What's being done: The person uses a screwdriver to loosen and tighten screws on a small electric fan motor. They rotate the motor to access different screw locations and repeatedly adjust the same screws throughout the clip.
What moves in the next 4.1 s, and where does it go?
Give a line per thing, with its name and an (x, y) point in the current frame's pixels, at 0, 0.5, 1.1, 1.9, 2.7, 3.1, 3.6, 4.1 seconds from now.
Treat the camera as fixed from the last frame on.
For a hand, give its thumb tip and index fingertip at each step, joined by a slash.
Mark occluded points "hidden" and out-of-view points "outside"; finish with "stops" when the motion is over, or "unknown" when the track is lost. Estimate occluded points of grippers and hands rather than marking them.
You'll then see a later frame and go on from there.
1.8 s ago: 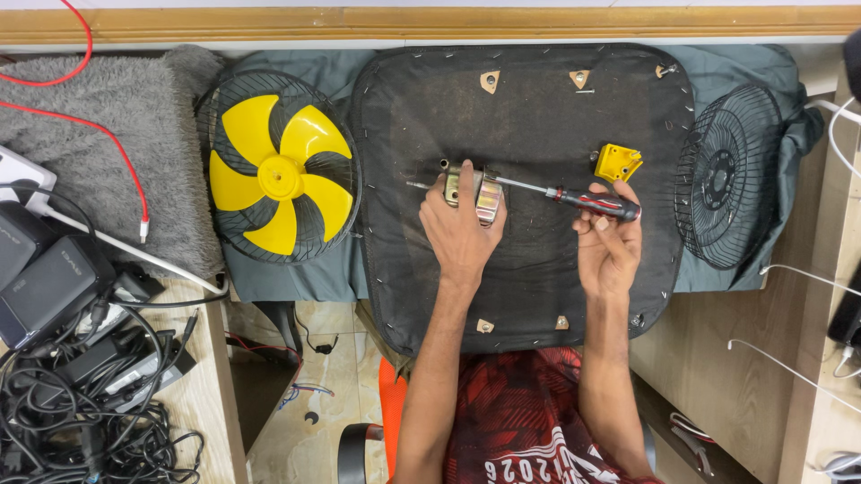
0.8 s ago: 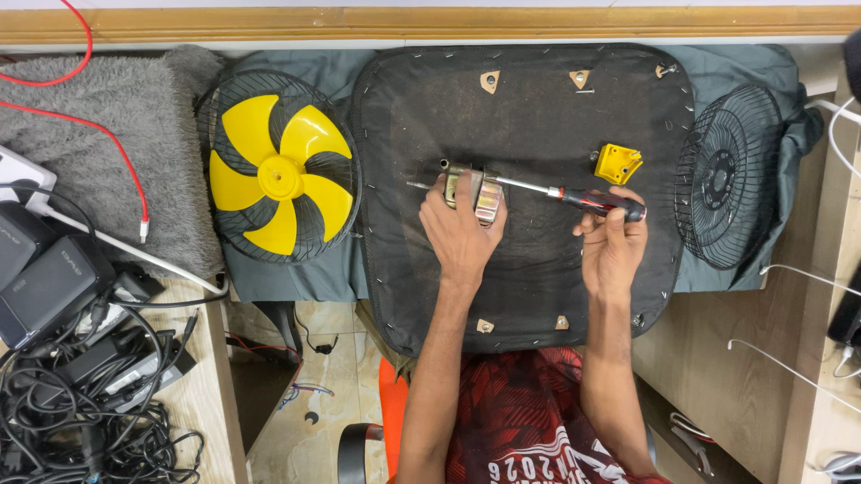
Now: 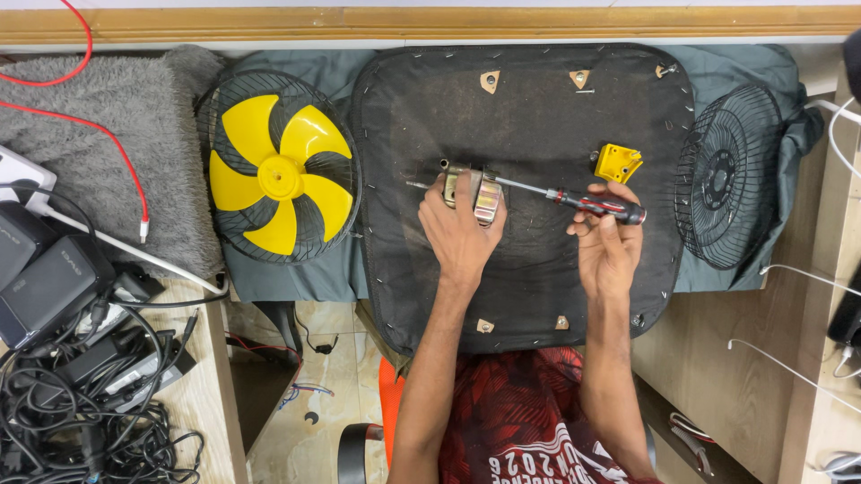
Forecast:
right hand: (608, 219)/(614, 191) (601, 219)/(615, 189) (607, 212)/(609, 187) (637, 212)/(626, 194) (622, 209)/(612, 189) (610, 211)/(607, 189) (612, 205)/(619, 177) (620, 197)/(626, 165)

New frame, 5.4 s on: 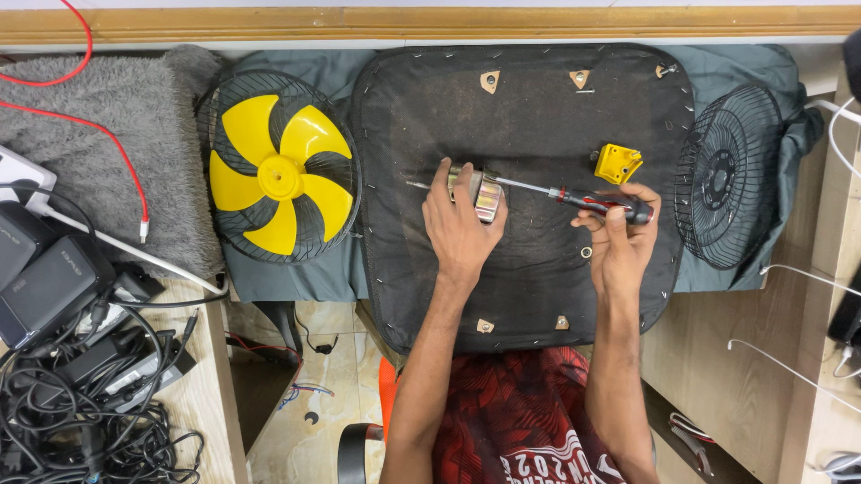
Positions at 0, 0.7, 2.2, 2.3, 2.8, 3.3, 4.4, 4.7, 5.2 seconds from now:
red and black screwdriver: (579, 199) (581, 193) (579, 202) (579, 199) (575, 195) (584, 166) (576, 167) stops
black wire fan grille: (727, 177) (727, 177) (727, 177) (727, 177) (727, 177) (727, 177) (742, 164) stops
left hand: (497, 193)/(465, 166) (495, 193)/(466, 167) (492, 193)/(464, 168) (493, 193)/(465, 169) (496, 198)/(470, 170) (503, 203)/(466, 171) (483, 233)/(435, 199) (468, 227)/(440, 203) (473, 228)/(446, 211)
right hand: (616, 206)/(627, 187) (613, 217)/(647, 183) (603, 210)/(628, 203) (607, 208)/(627, 205) (621, 198)/(613, 196) (590, 204)/(609, 193) (685, 250)/(695, 230) (685, 242)/(691, 236) (689, 262)/(692, 253)

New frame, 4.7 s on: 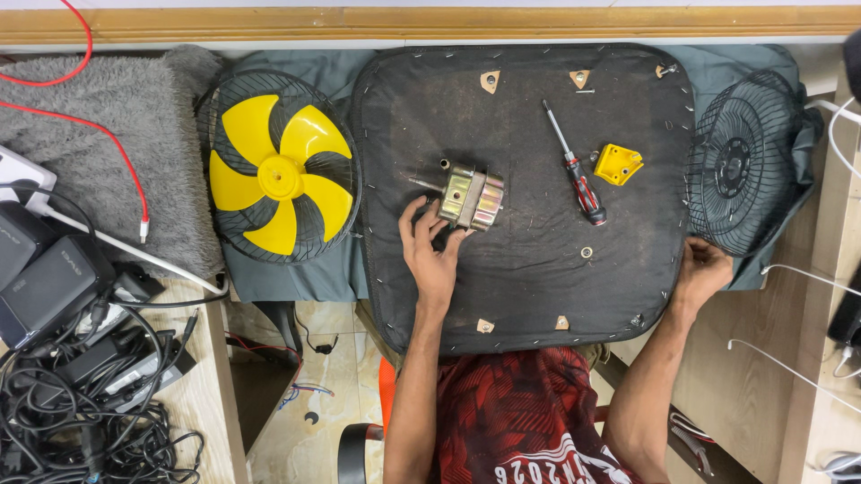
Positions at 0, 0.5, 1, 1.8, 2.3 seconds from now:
long silver screw: hidden hidden (562, 246) (498, 226) (504, 222)
left hand: (467, 228)/(439, 204) (473, 228)/(446, 212) (491, 234)/(428, 211) (482, 230)/(444, 200) (492, 231)/(451, 216)
right hand: (685, 242)/(691, 236) (690, 262)/(693, 253) (569, 251)/(566, 241) (512, 234)/(516, 229) (518, 218)/(526, 214)

